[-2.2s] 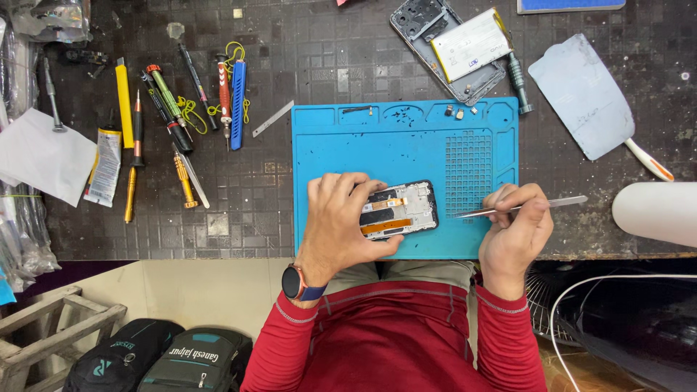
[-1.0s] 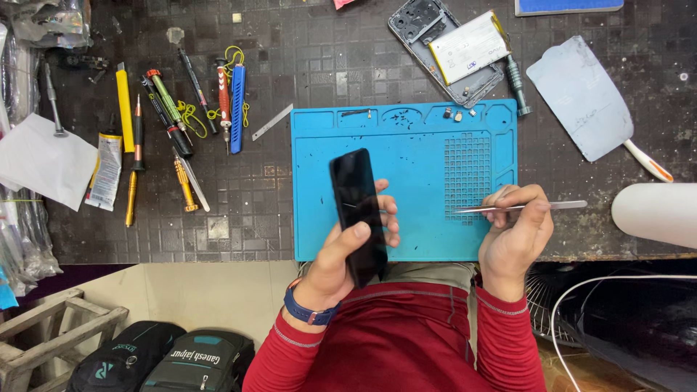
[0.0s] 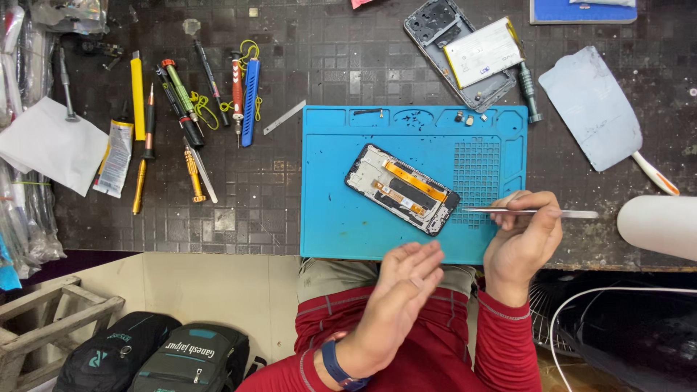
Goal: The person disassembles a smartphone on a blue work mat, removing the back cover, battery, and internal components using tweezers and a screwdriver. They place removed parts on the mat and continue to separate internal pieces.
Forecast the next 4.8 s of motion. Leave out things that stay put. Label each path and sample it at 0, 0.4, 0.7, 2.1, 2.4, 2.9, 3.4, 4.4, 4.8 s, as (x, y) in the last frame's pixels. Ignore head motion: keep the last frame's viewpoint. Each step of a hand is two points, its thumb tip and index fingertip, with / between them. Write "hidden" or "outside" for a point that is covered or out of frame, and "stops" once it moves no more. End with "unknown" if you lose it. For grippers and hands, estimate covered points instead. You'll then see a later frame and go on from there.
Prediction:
opened smartphone with orange flex cables: (402, 189) (402, 189) (403, 195) (390, 216) stops
silver metal tweezers: (530, 212) (532, 206) (526, 198) (541, 112) (560, 136) stops
grey precision screwdriver: (527, 88) (527, 88) (527, 88) (527, 88) (524, 85) (590, 102) (503, 208) (456, 225) (459, 227)
pale blue-grey film sheet: (590, 108) (590, 108) (590, 108) (578, 79) (587, 81) (591, 112) stops
left hand: (421, 280)/(424, 246) (404, 232)/(380, 166) (394, 225)/(379, 155) (394, 244)/(372, 187) stops
right hand: (562, 211)/(513, 212) (521, 199)/(520, 196) (530, 194)/(517, 190) (540, 126)/(554, 122) (539, 127)/(553, 119) (594, 104)/(611, 107) (488, 201)/(537, 178) (444, 218)/(474, 209) (453, 210)/(467, 205)

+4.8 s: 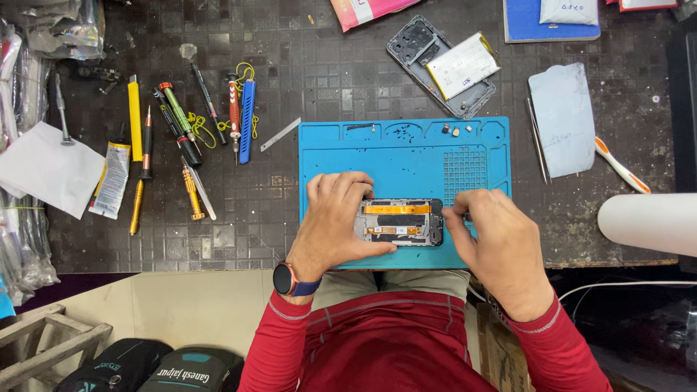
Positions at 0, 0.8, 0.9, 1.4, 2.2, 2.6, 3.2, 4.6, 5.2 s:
grey precision screwdriver: (462, 217) (464, 213) (459, 211) (462, 211) (481, 213) (498, 212) (500, 208) (519, 139) (518, 130)
left hand: (392, 251)/(369, 196) (394, 249)/(369, 195) (393, 249)/(369, 195) (394, 249)/(370, 195) (425, 232)/(420, 221) (410, 198)/(410, 192) (407, 138)/(407, 113) (375, 174)/(375, 169) (376, 174)/(375, 170)
right hand: (447, 212)/(460, 206) (450, 214)/(466, 199) (466, 222)/(470, 200) (471, 233)/(474, 199) (470, 220)/(494, 203) (498, 207)/(518, 197) (499, 204)/(518, 193) (519, 167)/(530, 146) (543, 170)/(552, 161)

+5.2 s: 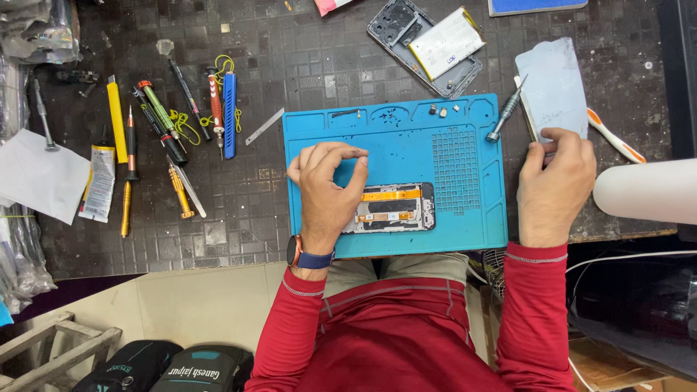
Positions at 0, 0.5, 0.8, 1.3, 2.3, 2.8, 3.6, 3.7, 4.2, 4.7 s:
silver metal tweezers: (531, 128) (588, 114) (605, 103) (545, 176) (482, 261) (465, 261) (465, 271) (465, 270) (447, 249) (477, 243)
small black speaker module: (428, 206) (428, 206) (428, 206) (428, 206) (428, 206) (428, 206) (432, 203) (432, 203) (400, 203) (403, 178)
left hand: (364, 162)/(364, 158) (366, 161)/(365, 157) (367, 161)/(365, 158) (368, 163)/(366, 160) (397, 195)/(383, 175) (401, 200)/(395, 184) (402, 198)/(396, 184) (402, 199)/(395, 184) (411, 209)/(416, 184) (397, 188)/(400, 175)
right hand: (538, 148)/(546, 139) (606, 152)/(601, 137) (610, 155)/(602, 141) (496, 184)/(524, 170) (446, 242)/(467, 239) (437, 239)/(455, 239) (440, 250)/(461, 249) (439, 248)/(461, 246) (419, 229)/(446, 229) (447, 225)/(473, 225)

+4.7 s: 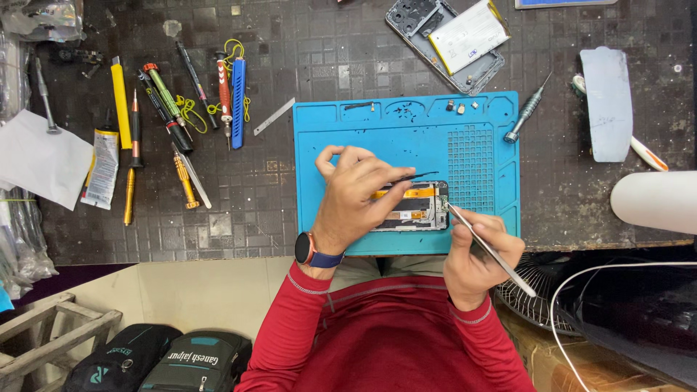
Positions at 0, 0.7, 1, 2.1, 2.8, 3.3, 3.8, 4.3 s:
silver metal tweezers: (491, 249) (492, 249) (492, 249) (496, 248) (494, 247) (489, 229) (486, 223) (482, 229)
small black speaker module: (414, 176) (322, 113) (319, 116) stops
left hand: (408, 186)/(411, 173) (308, 125)/(302, 111) (303, 120)/(291, 114) (365, 186)/(360, 182) (368, 191)/(362, 185) (378, 206)/(379, 190) stops
right hand: (457, 226)/(484, 227) (455, 228)/(482, 225) (454, 227)/(481, 226) (468, 225)/(494, 224) (465, 227)/(485, 223) (455, 210)/(472, 206) (454, 207)/(470, 204) (449, 208)/(465, 213)

